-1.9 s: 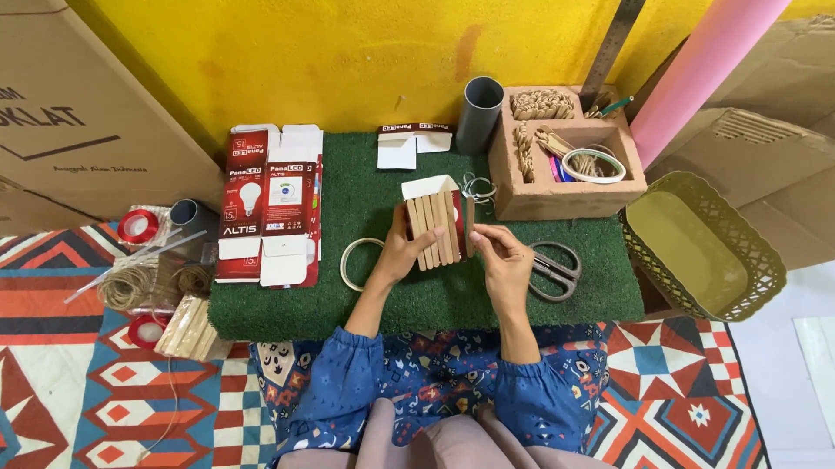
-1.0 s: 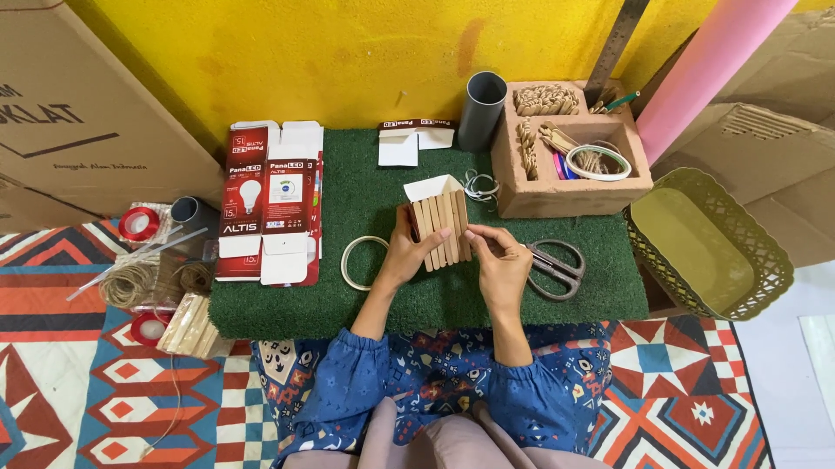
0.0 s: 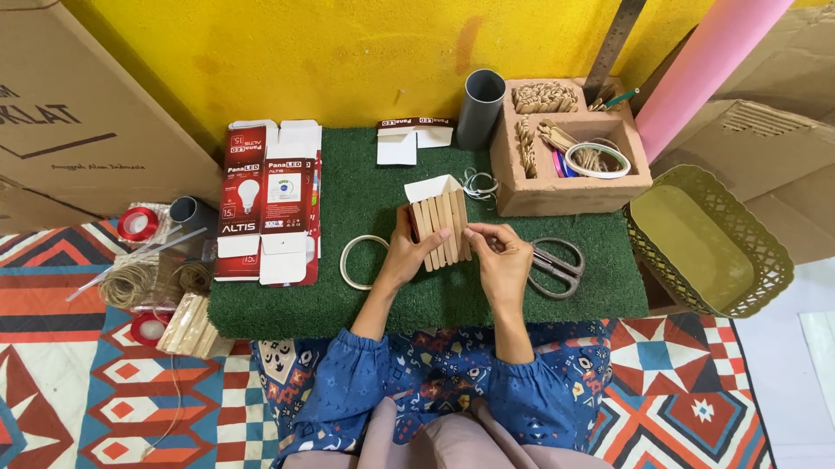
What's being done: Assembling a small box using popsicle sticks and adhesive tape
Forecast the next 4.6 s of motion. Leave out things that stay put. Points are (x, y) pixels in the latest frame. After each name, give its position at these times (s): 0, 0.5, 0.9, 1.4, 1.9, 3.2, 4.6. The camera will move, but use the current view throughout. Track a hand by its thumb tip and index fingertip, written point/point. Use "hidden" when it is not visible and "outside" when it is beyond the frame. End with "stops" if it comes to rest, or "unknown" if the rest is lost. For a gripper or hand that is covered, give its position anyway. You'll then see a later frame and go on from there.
left hand: (453, 231)/(426, 211) (453, 232)/(426, 211) (453, 232)/(426, 211) (453, 233)/(426, 211) (454, 232)/(426, 209) (418, 233)/(421, 203) (423, 256)/(418, 193)
right hand: (466, 235)/(469, 227) (466, 235)/(469, 227) (466, 236)/(470, 227) (465, 235)/(470, 227) (466, 234)/(469, 226) (465, 234)/(466, 217) (438, 253)/(455, 178)

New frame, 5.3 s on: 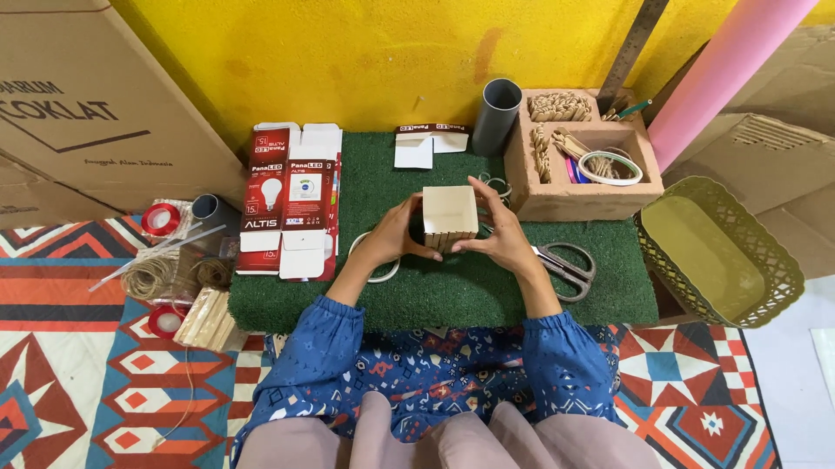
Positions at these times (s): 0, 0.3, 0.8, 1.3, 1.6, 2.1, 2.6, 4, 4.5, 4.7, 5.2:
thin white tape roll: (376, 257) (376, 257) (376, 257) (376, 257) (376, 257) (364, 268) (444, 326) (428, 282) (419, 285) (387, 281) (347, 266)
left hand: (438, 261)/(435, 198) (438, 263)/(435, 198) (433, 265)/(422, 179) (412, 247)/(389, 188) (387, 240)/(382, 230) (370, 277)/(370, 273) (440, 334)/(432, 335) (430, 298)/(427, 275) (446, 288)/(441, 294) (408, 280)/(412, 287) (367, 249)/(378, 260)
right hand: (452, 248)/(470, 176) (454, 253)/(479, 173) (494, 250)/(524, 180) (545, 179)/(552, 170) (540, 179)/(546, 169) (526, 207)/(528, 206) (454, 329)/(446, 320) (471, 278)/(471, 279) (467, 287)/(466, 275) (459, 268)/(487, 203) (450, 212)/(467, 219)

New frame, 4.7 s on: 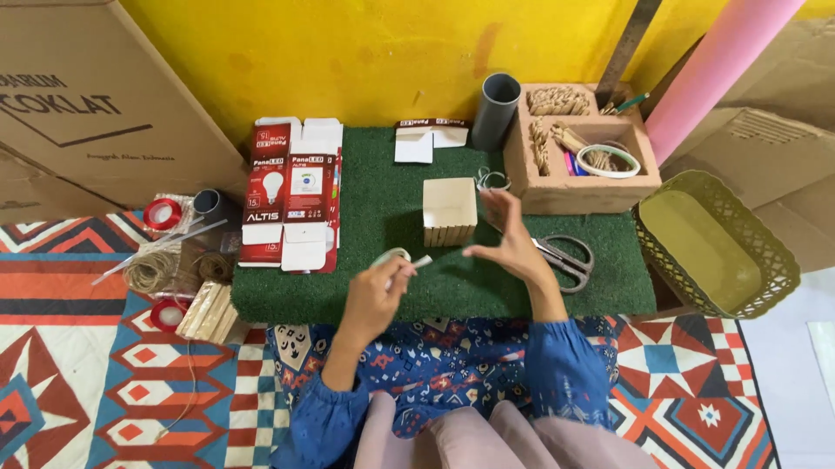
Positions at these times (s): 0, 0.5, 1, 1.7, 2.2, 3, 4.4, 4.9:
small box covered with popsicle sticks: (450, 211) (447, 201) (441, 198) (442, 191) (443, 193) (440, 202) (441, 209) (441, 209)
thin white tape roll: (390, 266) (354, 253) (391, 230) (396, 227) (396, 226) (391, 232) (374, 248) (393, 265)
wooden popsicle stick: hidden hidden hidden hidden hidden hidden (567, 156) (483, 260)
left hand: (410, 267)/(413, 274) (369, 235)/(380, 247) (402, 220)/(416, 204) (409, 217)/(425, 207) (407, 215)/(422, 203) (403, 220)/(416, 211) (394, 247)/(397, 247) (410, 254)/(412, 270)
right hand: (460, 256)/(489, 191) (452, 200)/(468, 207) (449, 208)/(475, 182) (448, 234)/(456, 189) (450, 232)/(455, 195) (440, 234)/(462, 187) (607, 162)/(608, 153) (514, 253)/(511, 250)

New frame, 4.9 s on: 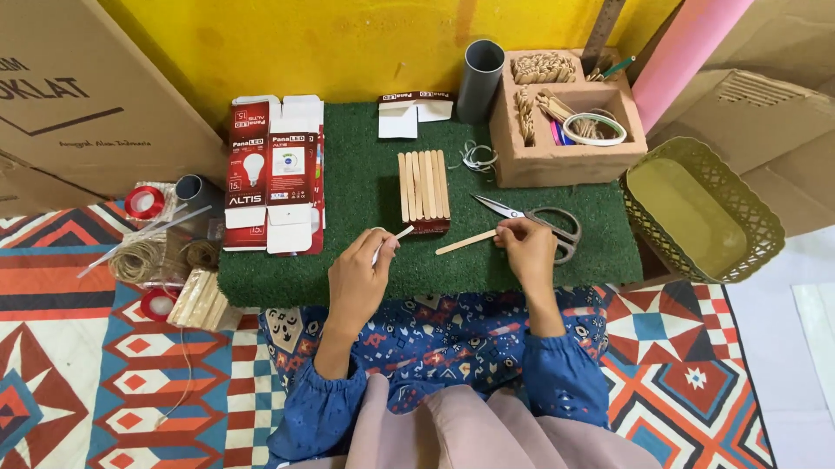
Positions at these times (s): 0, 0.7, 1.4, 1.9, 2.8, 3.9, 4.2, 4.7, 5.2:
small box covered with popsicle sticks: (424, 190) (424, 190) (382, 170) (372, 147) stops
thin white tape roll: (374, 249) (394, 258) (377, 242) (395, 241) (408, 232) (417, 243) (406, 229) (416, 224) (420, 224)
wooden popsicle stick: (468, 241) (463, 241) (420, 224) (433, 195) (435, 186) stops
gray-handled scissors: (524, 219) (524, 219) (524, 219) (524, 219) (531, 228) (481, 209) (484, 257) (468, 265) (477, 261)
left hand: (392, 237)/(395, 253) (413, 246)/(414, 258) (389, 234)/(386, 212) (409, 231)/(412, 242) (424, 211)/(425, 230) (430, 231)/(430, 239) (420, 215)/(420, 226) (434, 212)/(427, 225) (436, 211)/(433, 221)
right hand: (500, 232)/(497, 229) (497, 232)/(492, 226) (421, 197)/(409, 185) (436, 174)/(427, 157) (530, 251)/(541, 229) (456, 230)/(478, 212) (482, 281)/(480, 262) (452, 295)/(466, 268) (458, 290)/(475, 263)

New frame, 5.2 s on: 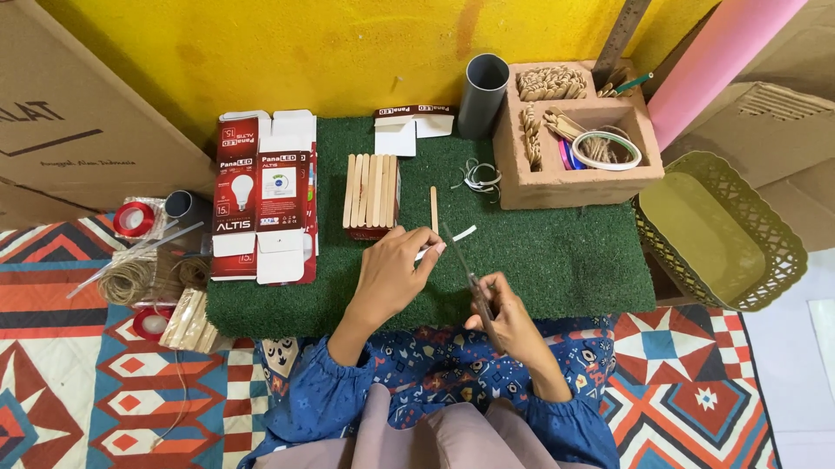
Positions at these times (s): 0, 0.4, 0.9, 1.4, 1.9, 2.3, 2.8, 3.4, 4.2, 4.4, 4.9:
thin white tape roll: (417, 257) (390, 261) (385, 263) stops
gray-handled scissors: (478, 290) (515, 263) (508, 264) (506, 266) (520, 242) (532, 247) stops
short strip of white tape: (463, 233) (496, 216) (475, 224) (457, 212) (450, 245) (453, 261) (438, 203) (434, 218) (434, 221) (434, 221) (433, 215)
left hand: (434, 247)/(431, 255) (422, 282)/(424, 269) (425, 271)/(422, 253) (462, 218)/(461, 217) (450, 247)/(441, 243) (444, 256)/(439, 255) (438, 234)/(434, 228) (440, 241)/(436, 233) stops
right hand: (457, 323)/(476, 292) (496, 295)/(530, 268) (493, 296)/(522, 262) (500, 300)/(522, 262) (513, 247)/(511, 238) (457, 253)/(451, 253) (441, 204)/(437, 192) (443, 218)/(435, 202) stops

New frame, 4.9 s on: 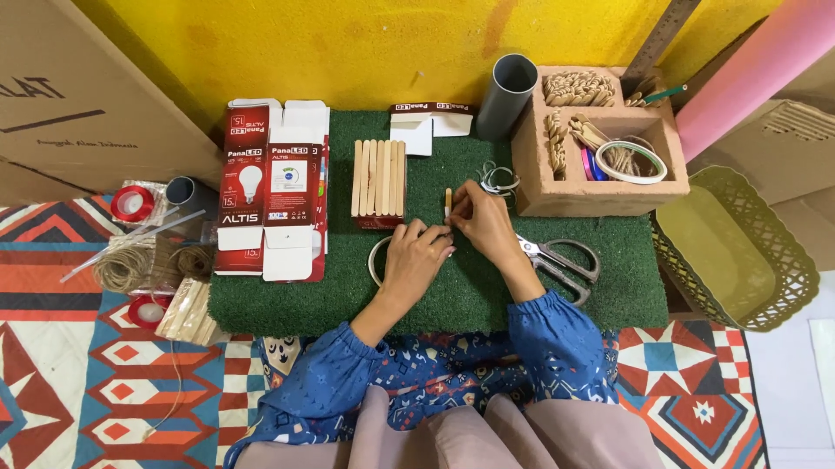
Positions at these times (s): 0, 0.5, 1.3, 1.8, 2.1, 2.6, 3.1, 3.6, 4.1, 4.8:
wooden popsicle stick: (447, 220) (449, 219) (450, 220) (450, 221) (449, 222) (452, 219) (467, 223) (478, 239) stops
short strip of white tape: (447, 219) (449, 218) (450, 219) (449, 217) (449, 218) (452, 216) (466, 221) (477, 233) stops
left hand: (451, 246)/(448, 241) (453, 246)/(447, 243) (453, 246)/(447, 242) (452, 246)/(449, 238) (453, 247)/(448, 240) (453, 249)/(450, 240) (440, 238)/(456, 238) (446, 262)/(455, 254) stops
right hand: (453, 224)/(455, 204) (452, 215)/(448, 206) (454, 213)/(453, 209) (452, 211)/(456, 200) (454, 219)/(458, 202) (454, 201)/(453, 188) (489, 199)/(502, 182) (465, 251)/(465, 247) (467, 248)/(466, 253) (471, 246)/(460, 246)

